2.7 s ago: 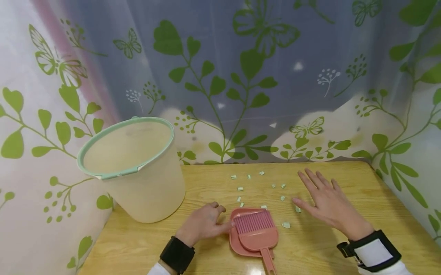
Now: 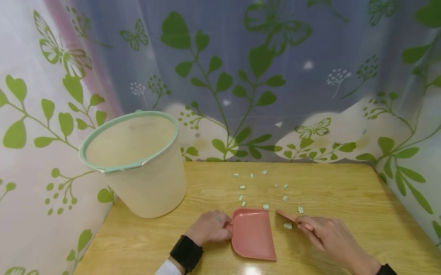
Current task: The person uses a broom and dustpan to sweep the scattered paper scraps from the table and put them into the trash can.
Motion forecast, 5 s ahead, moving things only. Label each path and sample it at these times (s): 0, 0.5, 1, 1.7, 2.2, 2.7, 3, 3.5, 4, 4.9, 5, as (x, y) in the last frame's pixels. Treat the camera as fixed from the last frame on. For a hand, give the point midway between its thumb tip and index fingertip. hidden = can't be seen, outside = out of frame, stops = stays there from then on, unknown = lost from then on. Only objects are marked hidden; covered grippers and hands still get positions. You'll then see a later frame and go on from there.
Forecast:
pink hand brush: (289, 219) (308, 217) (299, 226) (308, 230) (294, 232) (297, 229) (287, 231) (290, 231) (271, 231) (263, 231) (259, 232)
pale green paper scrap: (288, 226) (288, 226) (288, 226) (288, 226) (280, 228) (279, 228) (276, 228) (273, 230) (262, 232) (248, 238) (248, 237)
left hand: (225, 226) (226, 225) (227, 227) (226, 225) (227, 226) (228, 227) (227, 227) (227, 227) (228, 227) (232, 230) (232, 232)
right hand: (292, 220) (309, 220) (295, 220) (304, 216) (293, 215) (290, 213) (282, 213) (284, 212) (269, 211) (257, 213) (252, 215)

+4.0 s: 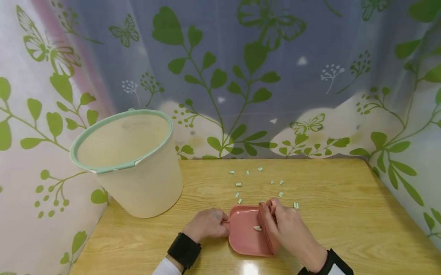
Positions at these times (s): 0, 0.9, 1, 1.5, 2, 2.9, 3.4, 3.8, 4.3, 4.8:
pink hand brush: (267, 228) (259, 227) (255, 229) (287, 194) (301, 201) (305, 206) (313, 212) (307, 220) (286, 225) (296, 210)
pale green paper scrap: (258, 228) (245, 235) (246, 235) (239, 241) stops
pale green paper scrap: (296, 205) (296, 205) (296, 205) (296, 205) (296, 205) (293, 220) (286, 228) (286, 228) (272, 228) (272, 229)
right hand: (264, 208) (253, 210) (248, 212) (288, 188) (302, 199) (302, 203) (309, 201) (303, 206) (290, 205) (290, 204)

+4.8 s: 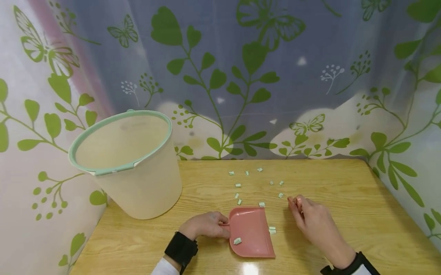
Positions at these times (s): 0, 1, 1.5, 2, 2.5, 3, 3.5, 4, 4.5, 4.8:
pink hand brush: (296, 212) (270, 219) (269, 226) (270, 198) (280, 207) (293, 203) (279, 216) (287, 211) (272, 226) (284, 215)
pale green paper scrap: (272, 230) (233, 234) stops
pale green paper scrap: (262, 204) (262, 204) (262, 204) (262, 204) (272, 214) (274, 216) (269, 221) (262, 222) stops
right hand: (290, 205) (270, 202) (265, 213) (273, 200) (282, 210) (293, 204) (274, 207) (281, 201) (274, 206) (280, 201)

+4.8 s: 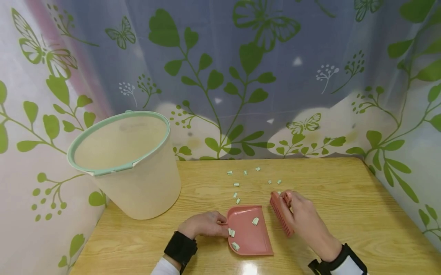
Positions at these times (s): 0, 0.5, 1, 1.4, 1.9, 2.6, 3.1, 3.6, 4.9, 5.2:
pink hand brush: (282, 213) (263, 222) (255, 222) (282, 189) (288, 203) (295, 206) (293, 216) (270, 225) (275, 179) (275, 189)
pale green paper scrap: (255, 221) (253, 222) (244, 232) stops
pale green paper scrap: (279, 193) (279, 193) (279, 193) (278, 195) (280, 212) (280, 224) (280, 224) (264, 233) (248, 238) (248, 238)
right hand: (277, 199) (258, 206) (263, 207) (286, 190) (294, 200) (293, 202) (289, 203) (268, 206) (271, 177) (274, 185)

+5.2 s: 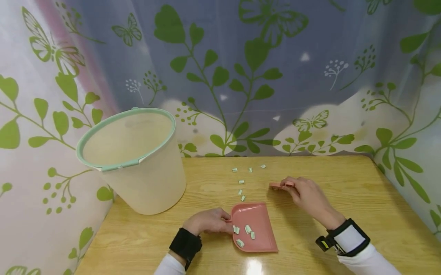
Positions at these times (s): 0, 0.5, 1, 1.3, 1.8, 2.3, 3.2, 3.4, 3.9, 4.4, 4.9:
pink dustpan: (252, 228) (251, 227) (251, 228) (252, 228) (251, 228) (252, 227) (252, 228) (251, 228) (251, 228) (249, 228) (237, 229)
pink hand brush: (280, 187) (280, 189) (281, 193) (278, 193) (284, 212) (292, 203) (258, 214) (248, 217) (255, 222) (269, 227) (301, 220)
pale green paper scrap: (240, 243) (240, 243) (240, 243) (240, 243) (240, 243) (240, 243) (240, 243) (240, 243) (240, 243) (237, 246) (226, 248)
pale green paper scrap: (236, 229) (236, 229) (236, 229) (236, 229) (236, 229) (236, 229) (236, 229) (236, 229) (238, 237) (234, 238) (223, 240)
pale green paper scrap: (247, 229) (247, 229) (247, 229) (247, 229) (247, 229) (247, 229) (247, 229) (247, 229) (245, 241) (241, 242) (229, 243)
pale green paper scrap: (252, 235) (252, 235) (252, 235) (252, 235) (252, 235) (252, 235) (252, 235) (252, 235) (251, 245) (248, 246) (237, 247)
tiny pale green paper scrap: (276, 185) (277, 192) (279, 209) (279, 209) (280, 220) (280, 222) (256, 232) (256, 232) (256, 245) (253, 245) (241, 247)
left hand: (234, 226) (234, 226) (235, 226) (234, 226) (235, 225) (233, 227) (234, 227) (233, 227) (234, 227) (232, 227) (220, 229)
right hand: (280, 183) (279, 188) (281, 190) (277, 191) (280, 201) (288, 200) (253, 209) (245, 216) (249, 215) (269, 209) (301, 201)

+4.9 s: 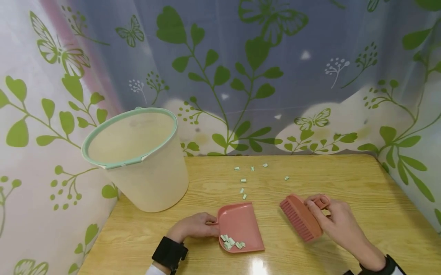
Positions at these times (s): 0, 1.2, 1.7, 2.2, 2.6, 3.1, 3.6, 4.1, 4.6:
pink dustpan: (238, 227) (198, 217) (195, 209) (193, 200) (190, 194) (189, 187) (187, 180) (180, 168) (169, 153)
pink hand brush: (302, 218) (301, 225) (301, 226) (300, 226) stops
pale green paper scrap: (227, 245) (190, 236) (187, 229) (184, 220) (182, 213) (180, 208) (175, 200) (168, 190) (157, 173)
pale green paper scrap: (225, 238) (187, 230) (183, 223) (180, 215) (176, 208) (174, 202) (170, 195) (161, 184) (150, 169)
pale green paper scrap: (231, 241) (194, 232) (191, 224) (188, 216) (185, 209) (183, 203) (179, 196) (172, 184) (162, 169)
pale green paper scrap: (238, 245) (201, 234) (198, 225) (196, 217) (193, 210) (192, 204) (189, 197) (182, 186) (171, 169)
tiny pale green paper scrap: (243, 244) (205, 232) (201, 223) (200, 215) (198, 208) (197, 203) (194, 195) (188, 183) (178, 166)
left hand: (222, 226) (187, 219) (182, 212) (180, 206) (175, 199) (174, 192) (168, 188) (159, 177) (149, 164)

